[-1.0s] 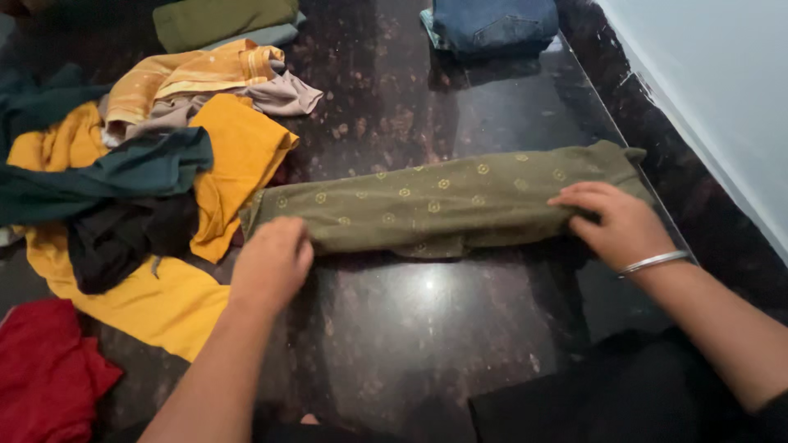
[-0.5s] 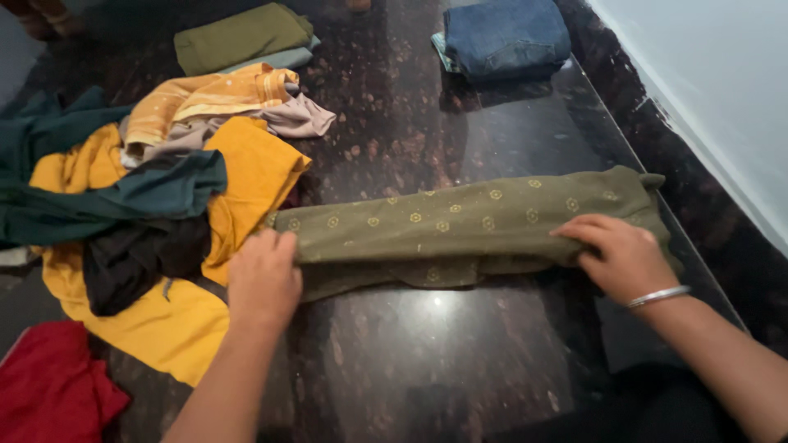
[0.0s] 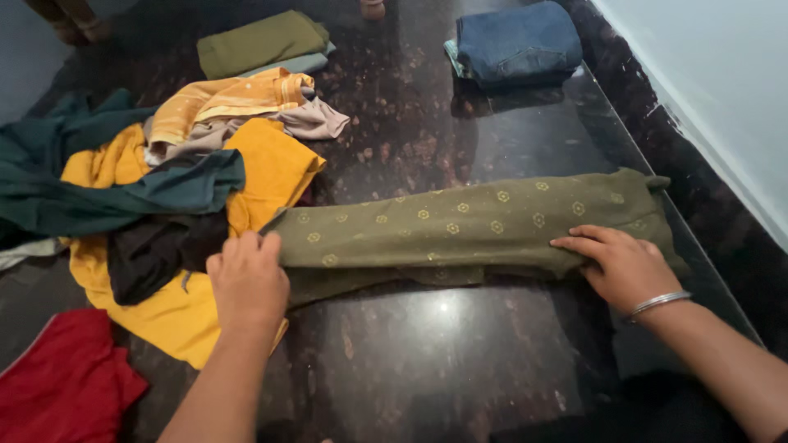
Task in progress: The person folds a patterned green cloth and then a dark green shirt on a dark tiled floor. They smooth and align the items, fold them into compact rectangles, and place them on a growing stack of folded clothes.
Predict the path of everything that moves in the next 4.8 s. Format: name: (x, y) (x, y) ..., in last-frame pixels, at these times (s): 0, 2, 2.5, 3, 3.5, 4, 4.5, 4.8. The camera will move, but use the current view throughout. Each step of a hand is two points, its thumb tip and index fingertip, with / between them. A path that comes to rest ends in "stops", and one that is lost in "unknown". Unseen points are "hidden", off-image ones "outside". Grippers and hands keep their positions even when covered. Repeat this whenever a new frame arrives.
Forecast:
left hand: (273, 269)/(277, 257) (276, 196)/(288, 208) (280, 205)/(262, 193) (396, 221)/(377, 191) (416, 225)/(400, 198) (318, 228)/(265, 233) (313, 241)/(308, 244) (329, 250)/(321, 246)

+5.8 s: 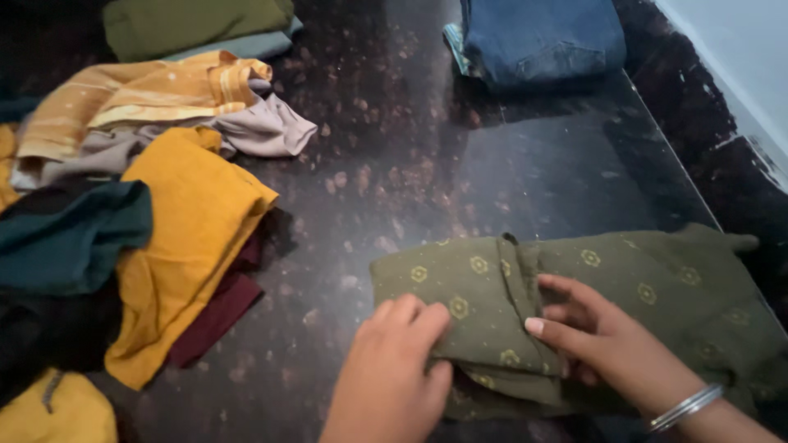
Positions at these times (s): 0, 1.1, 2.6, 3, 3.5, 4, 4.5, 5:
olive green cloth with yellow flower pattern: (566, 314) (545, 323) (685, 314) (617, 338) (608, 394) (609, 396) (587, 400) (640, 435)
left hand: (437, 370)/(442, 332) (403, 321)/(356, 285) (737, 395)/(710, 272) outside/(765, 340) outside/(755, 404) (690, 414)/(661, 330) (668, 400)/(644, 331) (600, 419)/(552, 382)
right hand: (545, 329)/(549, 294) (567, 282)/(585, 228) (749, 269)/(739, 248) (604, 351)/(597, 303) (696, 353)/(650, 349) (654, 377)/(652, 319) (631, 381)/(623, 324) (736, 420)/(659, 391)

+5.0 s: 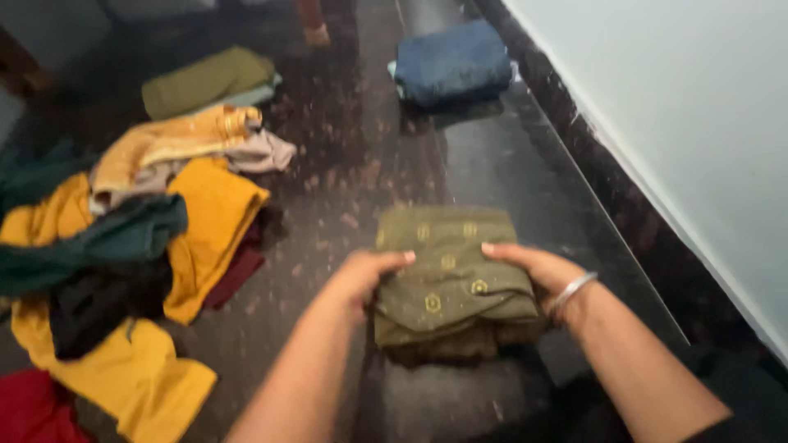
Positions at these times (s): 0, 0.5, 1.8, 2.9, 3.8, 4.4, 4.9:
olive green cloth with yellow flower pattern: (453, 278) (419, 263) (398, 239) (398, 270) (430, 338) (417, 353) (409, 327)
left hand: (414, 259)/(416, 266) (341, 321)/(362, 288) (404, 281)/(417, 233) (460, 283)/(427, 227) (406, 390)/(376, 332) (329, 305)/(346, 321) (347, 291)/(332, 308)
right hand: (485, 254)/(477, 263) (498, 294)/(467, 275) (446, 234)/(442, 225) (432, 230)/(428, 203) (446, 339)/(442, 305) (409, 274)/(415, 295) (407, 261)/(423, 266)

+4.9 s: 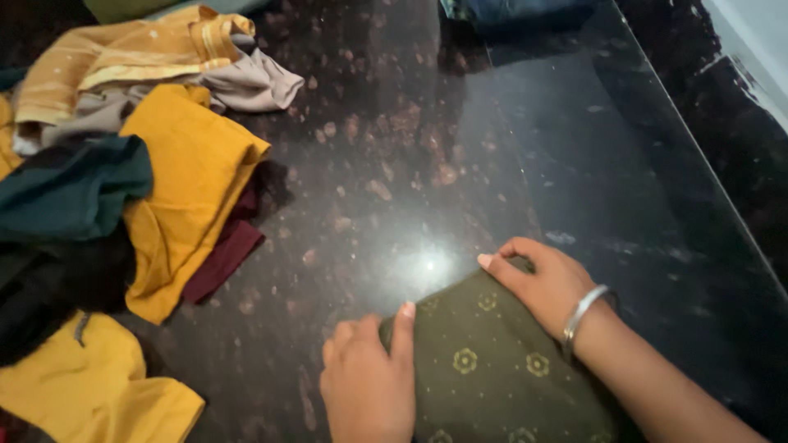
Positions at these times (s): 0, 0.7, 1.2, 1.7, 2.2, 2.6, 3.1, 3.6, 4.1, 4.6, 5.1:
olive green cloth with yellow flower pattern: (492, 363) (483, 191) (471, 270) (453, 255) (455, 258) (452, 242) (445, 222) (439, 238) (426, 239) (450, 239) (429, 241)
left hand: (406, 309)/(379, 323) (418, 335)/(405, 309) (407, 313)/(401, 305) (453, 215)/(438, 176) (448, 302)/(453, 243) (467, 365)/(490, 330) (450, 220)/(453, 189) (372, 290)/(369, 278) (362, 265)/(358, 261) (459, 247)/(443, 190) (441, 237)/(419, 188)
right hand: (487, 264)/(502, 267) (614, 272)/(633, 235) (546, 312)/(527, 282) (474, 198)/(449, 147) (502, 286)/(476, 220) (495, 267)/(467, 209) (486, 290)/(465, 219) (502, 294)/(469, 236) (489, 318)/(445, 264) (491, 342)/(449, 269) (445, 240)/(446, 189)

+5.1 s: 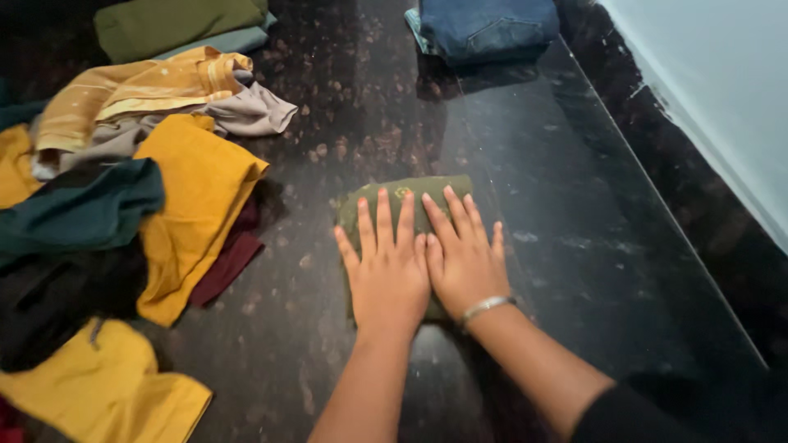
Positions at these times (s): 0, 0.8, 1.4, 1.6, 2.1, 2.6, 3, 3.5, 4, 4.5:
olive green cloth with yellow flower pattern: (412, 240) (411, 257) (435, 270) (438, 282) (436, 280) (430, 260) (435, 219) (429, 231) (452, 243) (515, 111)
left hand: (422, 236)/(402, 195) (374, 246)/(342, 246) (332, 327)/(372, 285) (354, 270)/(364, 236) (431, 218)/(416, 184) (402, 231)/(372, 220) (357, 240)/(349, 187) (423, 187)/(410, 147) (475, 331)/(452, 268) (545, 168)/(543, 113)
right hand: (426, 238)/(424, 196) (434, 235)/(447, 231) (516, 296)/(484, 284) (507, 256)/(482, 241) (434, 217)/(428, 181) (472, 215)/(499, 188) (508, 243)/(495, 205) (440, 202)/(440, 154) (488, 254)/(472, 203) (551, 150)/(543, 123)

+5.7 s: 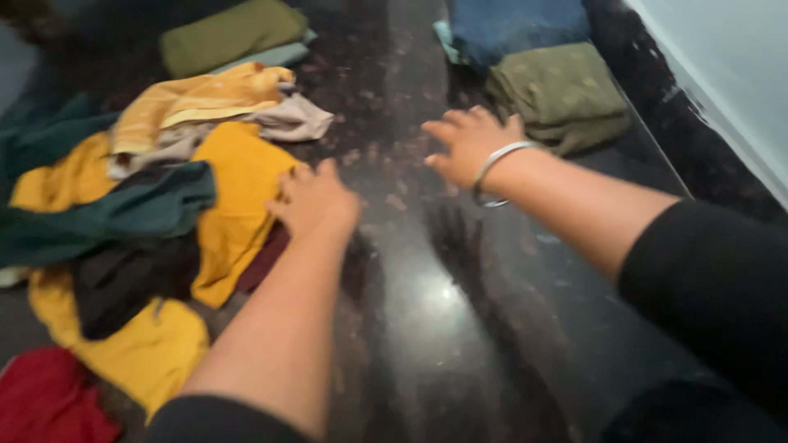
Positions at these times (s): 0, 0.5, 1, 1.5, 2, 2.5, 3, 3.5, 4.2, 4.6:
dark green shirt: (86, 219) (86, 219) outside (410, 191) (407, 239) (403, 212) (413, 210) (647, 158) hidden hidden
left hand: (353, 191)/(327, 162) (134, 276)/(89, 257) (100, 279)/(67, 278) (131, 278)/(90, 273) (446, 335)/(416, 258) (413, 247)/(405, 235) (403, 253)/(398, 212) unknown
right hand: (431, 162)/(428, 122) (168, 262)/(149, 224) (76, 183)/(100, 170) (775, 69)/outside (490, 302)/(488, 244) (523, 265)/(515, 233) (583, 185)/(580, 176) outside unknown

